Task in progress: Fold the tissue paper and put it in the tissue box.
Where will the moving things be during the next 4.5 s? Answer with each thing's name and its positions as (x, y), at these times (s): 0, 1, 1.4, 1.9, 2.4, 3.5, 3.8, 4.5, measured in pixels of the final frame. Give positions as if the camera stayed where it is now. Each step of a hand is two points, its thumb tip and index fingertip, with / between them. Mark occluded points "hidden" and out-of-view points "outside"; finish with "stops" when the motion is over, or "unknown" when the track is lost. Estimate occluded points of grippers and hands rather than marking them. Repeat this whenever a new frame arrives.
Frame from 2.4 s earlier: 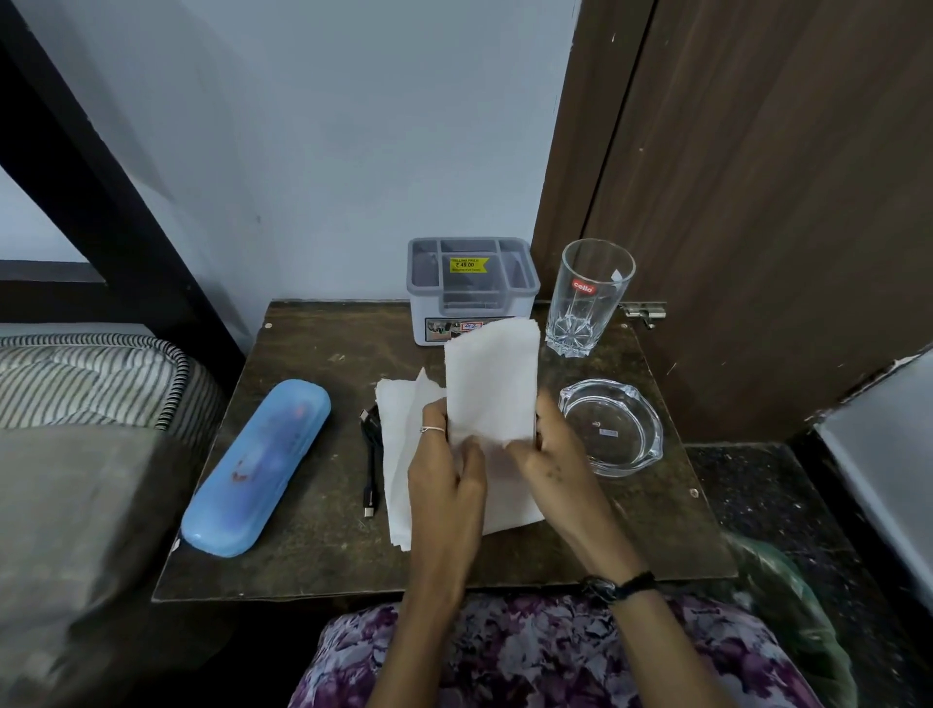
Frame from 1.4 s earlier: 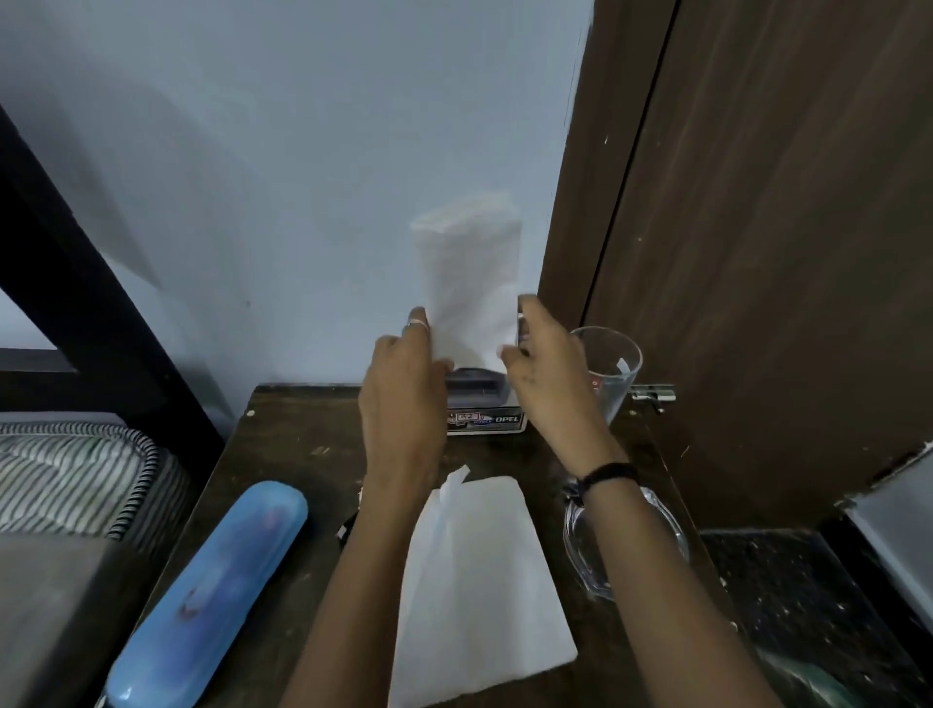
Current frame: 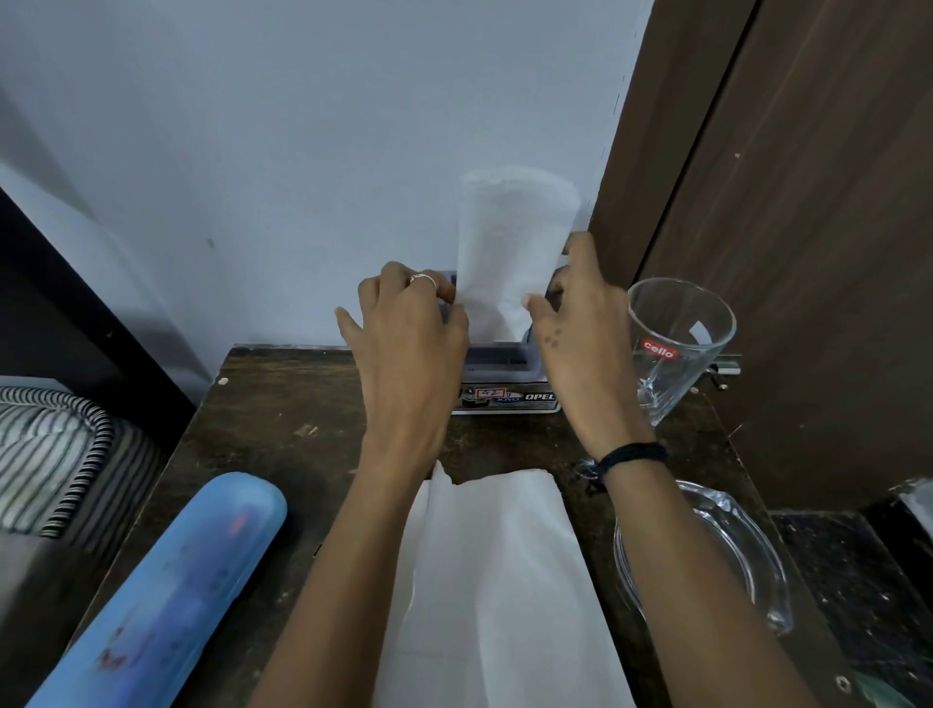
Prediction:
white folded tissue paper: (507, 255) (499, 282) (507, 282) stops
white folded tissue paper: (499, 599) (499, 599) (439, 608) (469, 596) (526, 585) (502, 430) (524, 382) (497, 244)
left hand: (446, 302)/(447, 298) (450, 269)/(434, 253) (364, 420)/(352, 470) (389, 394)/(424, 443) (479, 516)/(465, 523) (473, 499)/(467, 488) (474, 448)/(478, 438) (447, 313)/(450, 302)
right hand: (528, 290)/(546, 251) (532, 285)/(559, 222) (443, 498)/(450, 479) (475, 485)/(498, 470) (526, 530)/(556, 465) (542, 476)/(528, 456) (553, 445)/(544, 410) (520, 320)/(525, 292)

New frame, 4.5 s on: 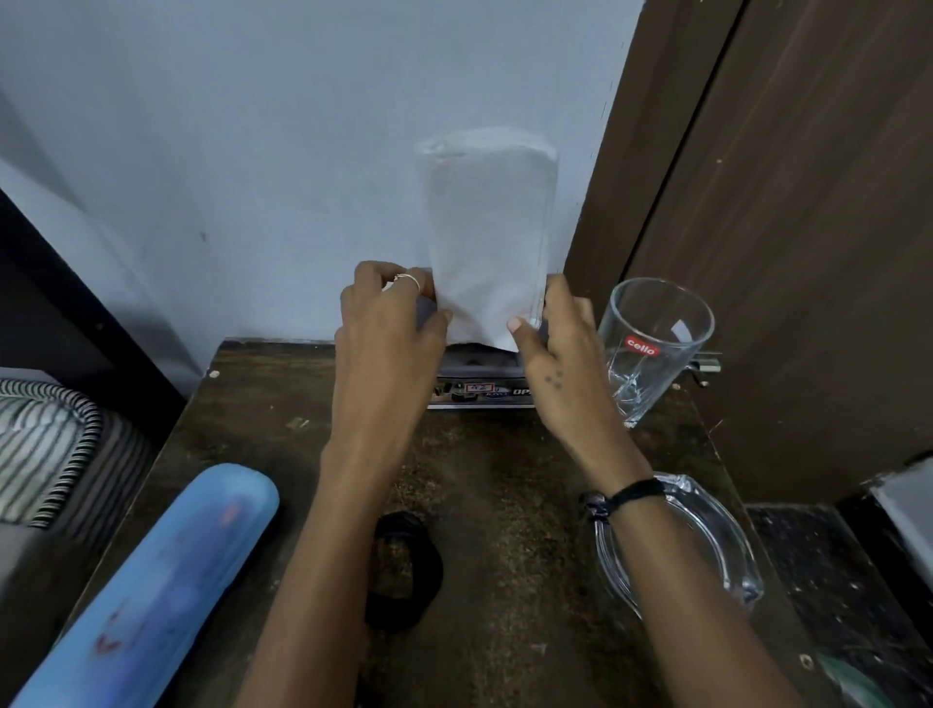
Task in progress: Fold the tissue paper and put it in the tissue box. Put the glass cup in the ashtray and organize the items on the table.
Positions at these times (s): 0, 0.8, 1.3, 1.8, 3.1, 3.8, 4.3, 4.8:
white folded tissue paper: (488, 241) (482, 275) (488, 293) (502, 301) stops
clear drinking glass: (649, 347) (649, 347) (649, 347) (649, 347) (684, 355) (753, 514) (729, 516) (709, 501)
left hand: (440, 307)/(442, 297) (457, 328)/(441, 326) (458, 305)/(439, 313) (498, 288)/(484, 263) (670, 382)/(645, 316) (712, 559)/(667, 436) (693, 549)/(651, 443) (679, 637)/(621, 470)
right hand: (511, 315)/(515, 288) (509, 334)/(508, 289) (516, 318)/(542, 278) (538, 302)/(540, 272) (650, 398)/(707, 325) (731, 578)/(764, 450) (703, 573)/(747, 460) (703, 640)/(715, 498)

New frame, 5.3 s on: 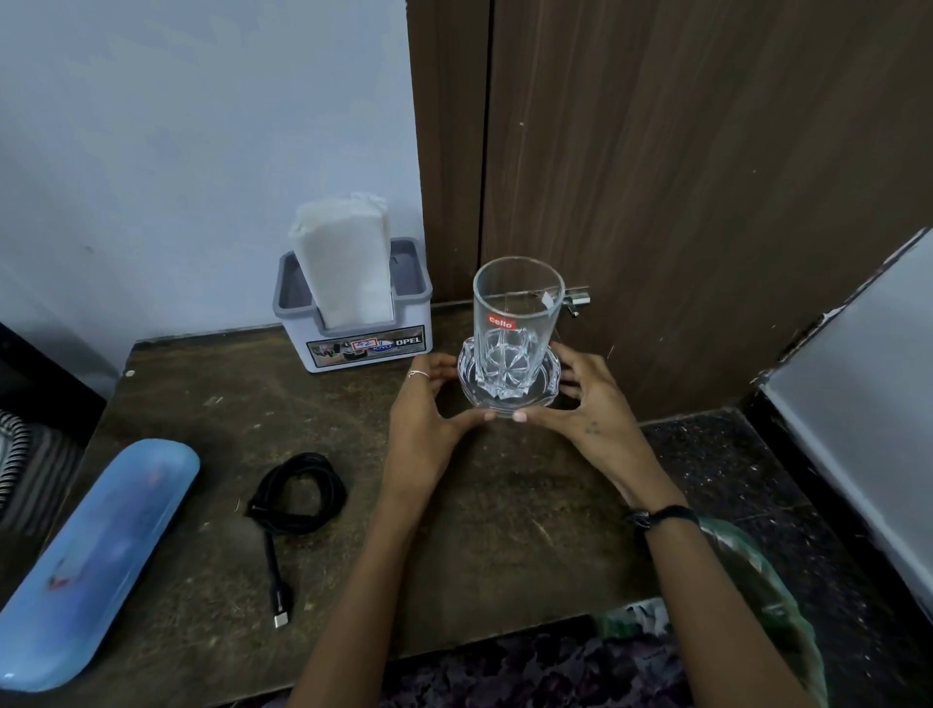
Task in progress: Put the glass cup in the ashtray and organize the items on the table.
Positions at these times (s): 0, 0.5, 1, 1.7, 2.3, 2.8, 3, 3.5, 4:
clear drinking glass: (513, 326) (493, 272) (486, 265) stops
clear glass ashtray: (509, 377) (491, 320) stops
coiled black cable: (296, 496) (296, 496) (296, 496) (296, 496) (296, 496) (261, 443) (246, 410) (248, 353) (250, 343)
left hand: (501, 412)/(461, 359) (476, 371)/(464, 325) (468, 371)/(461, 322) (345, 367)/(297, 309) (337, 354)/(299, 308) (240, 411)/(259, 403) (199, 401)/(225, 391) (246, 376)/(263, 363) (254, 392)/(254, 362)
right hand: (508, 413)/(545, 338) (493, 344)/(529, 288) (486, 338)/(528, 286) (412, 352)/(431, 313) (386, 375)/(405, 334) (255, 478)/(272, 418) (265, 441)/(277, 408) (280, 403)/(271, 401) (282, 424)/(278, 405)

